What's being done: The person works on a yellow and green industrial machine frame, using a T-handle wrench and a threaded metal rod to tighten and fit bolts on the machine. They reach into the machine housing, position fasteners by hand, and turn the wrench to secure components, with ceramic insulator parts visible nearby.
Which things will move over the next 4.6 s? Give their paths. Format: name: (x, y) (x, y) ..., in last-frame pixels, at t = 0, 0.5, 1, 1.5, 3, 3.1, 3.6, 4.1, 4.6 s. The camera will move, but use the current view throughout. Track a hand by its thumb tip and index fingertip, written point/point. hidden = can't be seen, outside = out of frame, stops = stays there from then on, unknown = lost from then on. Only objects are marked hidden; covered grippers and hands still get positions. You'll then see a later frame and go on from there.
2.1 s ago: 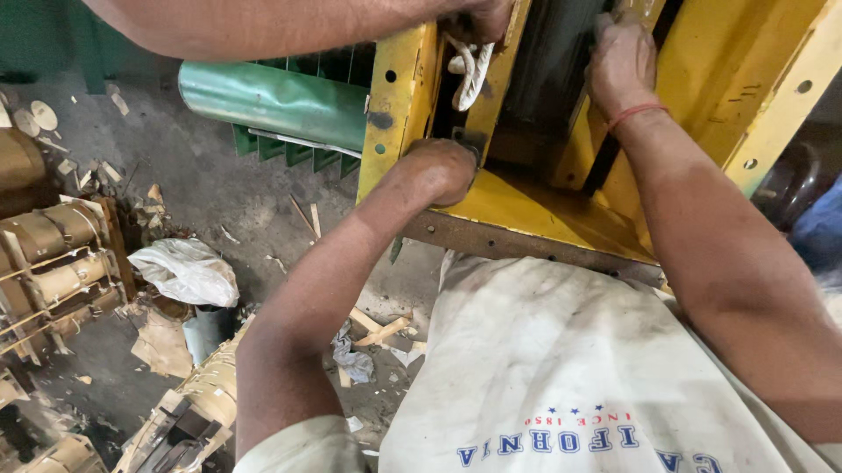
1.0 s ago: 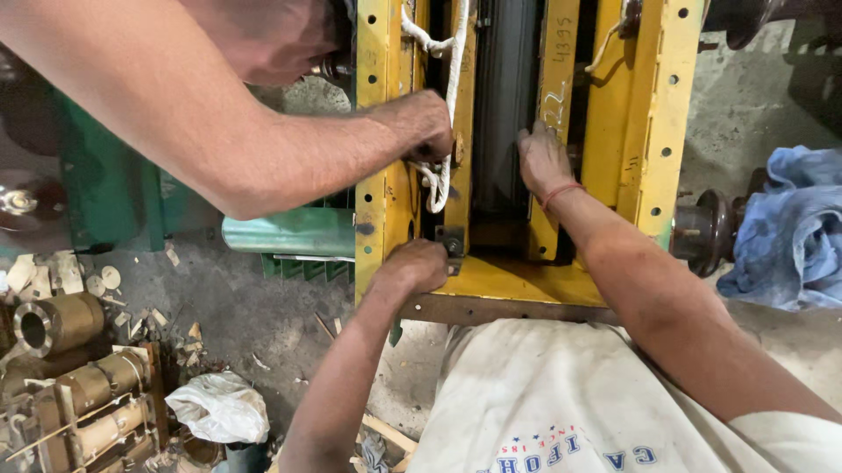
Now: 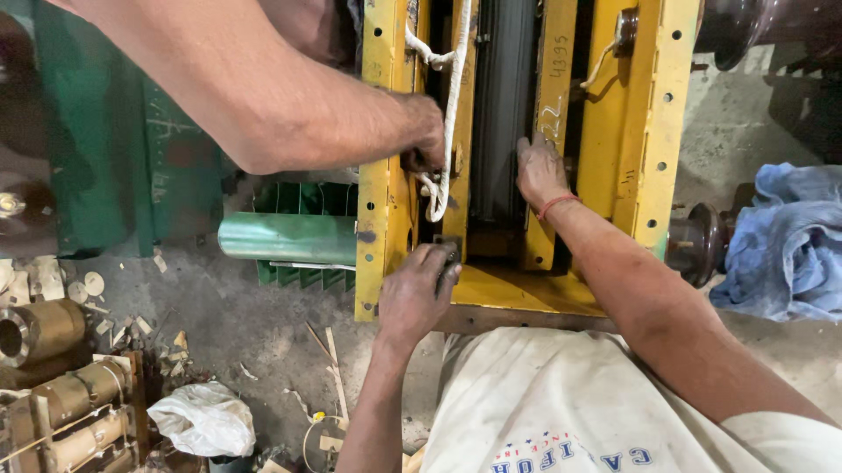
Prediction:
steel T-handle socket wrench: hidden hidden hidden hidden (295, 364) (326, 375) (794, 388) outside outside
left hand: (457, 267)/(450, 247) (458, 266)/(451, 250) (460, 265)/(452, 248) (460, 262)/(452, 245) (304, 341)/(296, 339) (349, 374)/(336, 375) (778, 413)/(802, 385) outside outside/(821, 229)
right hand: (528, 161)/(523, 147) (528, 163)/(522, 146) (530, 162)/(525, 144) (527, 164)/(525, 147) (672, 386)/(672, 367) (709, 399)/(709, 384) (777, 393)/(740, 364) outside outside

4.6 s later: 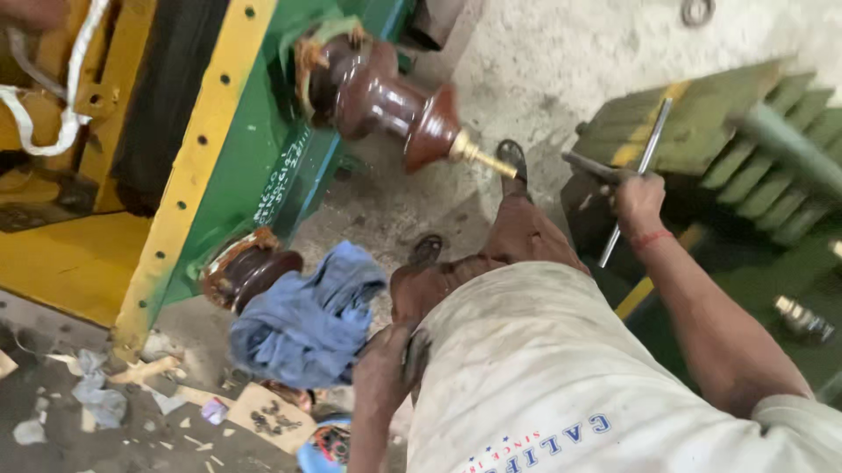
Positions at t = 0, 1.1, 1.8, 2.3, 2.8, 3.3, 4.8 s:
steel T-handle socket wrench: (629, 177) outside outside outside outside outside outside
left hand: (427, 338)/(417, 322) outside outside outside outside outside outside
right hand: (618, 167)/(606, 175) outside outside outside outside unknown

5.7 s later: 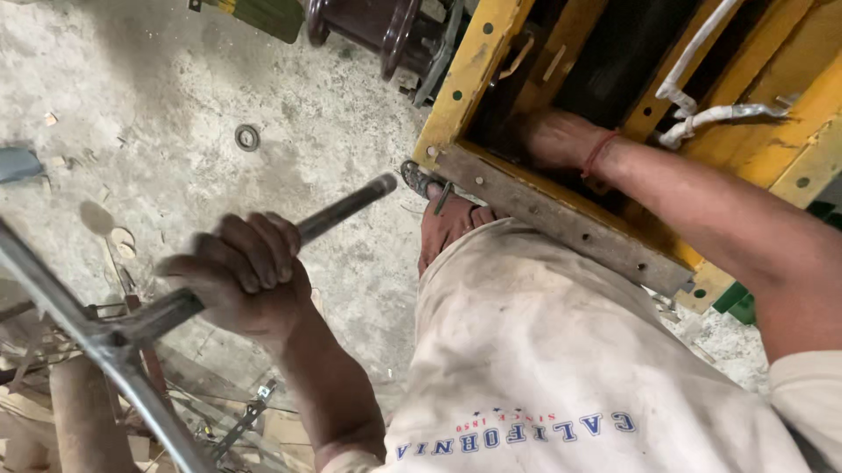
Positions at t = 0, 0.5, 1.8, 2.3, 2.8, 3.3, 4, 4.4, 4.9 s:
steel T-handle socket wrench: (164, 315) (315, 263) (330, 239) (328, 240) (318, 256) (316, 258) (313, 254) (297, 257) (195, 268)
left hand: (168, 276)/(245, 286) (308, 227)/(333, 255) (323, 207)/(359, 231) (320, 207)/(357, 221) (323, 222)/(348, 241) (318, 224)/(344, 248) (319, 221)/(344, 245) (306, 225)/(335, 250) (299, 199)/(322, 252)
right hand: (524, 149)/(508, 140) (522, 115)/(515, 107) (522, 108)/(515, 93) (520, 113)/(508, 104) (526, 121)/(515, 115) (521, 124)/(520, 124) (542, 140)/(535, 128) (611, 7)/outside (634, 60)/(627, 46)

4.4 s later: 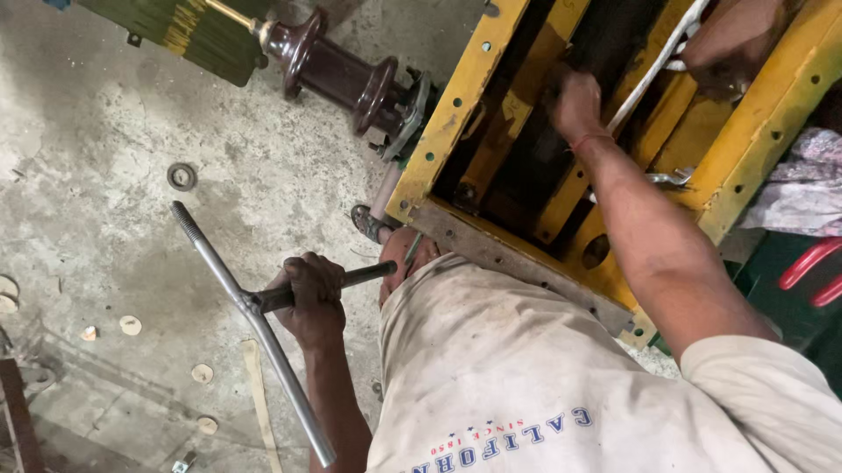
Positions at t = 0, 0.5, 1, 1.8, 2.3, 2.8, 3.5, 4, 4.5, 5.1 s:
steel T-handle socket wrench: (276, 298) (262, 304) (506, 191) (518, 200) (501, 202) (494, 191) (555, 198) (519, 174) (500, 180) (223, 208)
left hand: (288, 267)/(313, 291) (362, 246)/(350, 291) (521, 192)/(514, 179) (469, 164)/(495, 101) (447, 186)/(417, 160) (592, 278)/(554, 283) (539, 214)/(553, 181) (529, 184)/(527, 163) (510, 198)/(506, 184) (337, 181)/(378, 220)
right hand: (542, 91)/(547, 72) (576, 143)/(569, 132) (512, 208)/(530, 141) (511, 265)/(536, 198) (574, 241)/(575, 216) (350, 116)/(378, 117) (589, 288)/(599, 267) (444, 248)/(446, 245) unknown

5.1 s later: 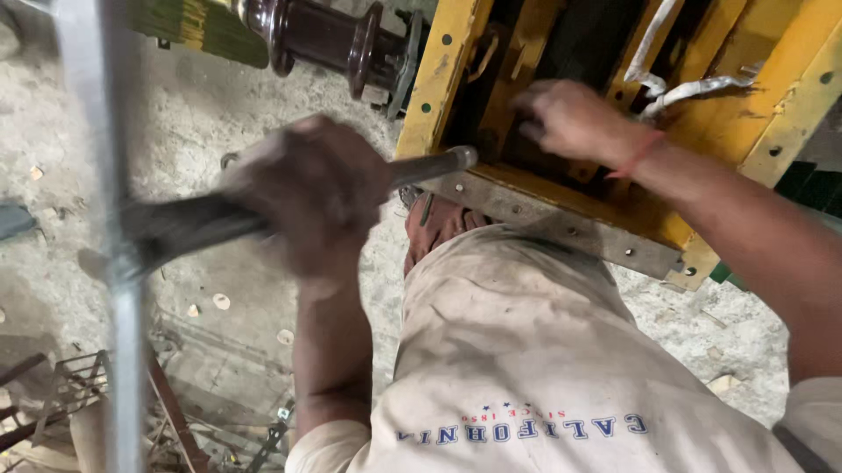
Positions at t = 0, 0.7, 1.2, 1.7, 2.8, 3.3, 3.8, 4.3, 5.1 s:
steel T-handle socket wrench: (191, 226) (206, 328) (197, 327) (183, 335) (6, 294) (48, 106) outside outside outside
left hand: (295, 181)/(350, 209) (200, 316)/(261, 324) (201, 305)/(263, 313) (191, 313)/(259, 322) outside/(53, 258) unknown
right hand: (531, 128)/(529, 106) (488, 131)/(487, 131) (472, 141)/(472, 137) (477, 131)/(479, 131) (463, 141)/(457, 131) (483, 133)/(475, 119) (478, 130)/(474, 106) (478, 132)/(471, 127) (489, 146)/(477, 139)

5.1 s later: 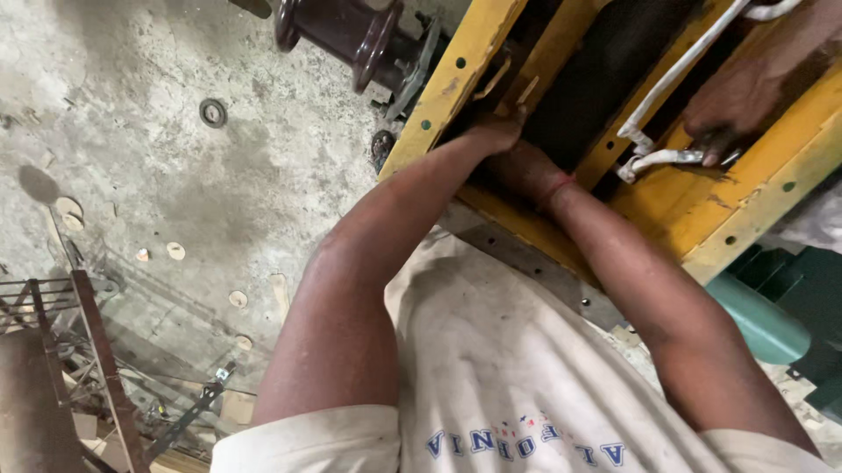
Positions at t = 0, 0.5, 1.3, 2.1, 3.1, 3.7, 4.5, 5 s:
left hand: (542, 103)/(509, 103) (527, 125)/(515, 119) (528, 125)/(521, 123) (522, 131)/(517, 133) (527, 155)/(518, 155) (409, 165)/(399, 140) (388, 198)/(386, 174) (387, 201)/(385, 177)
right hand: (481, 163)/(470, 153) (475, 161)/(464, 154) (477, 162)/(475, 151) (478, 160)/(469, 145) (528, 215)/(525, 212) (519, 226)/(519, 221) (496, 238)/(493, 221) (514, 285)/(514, 252)

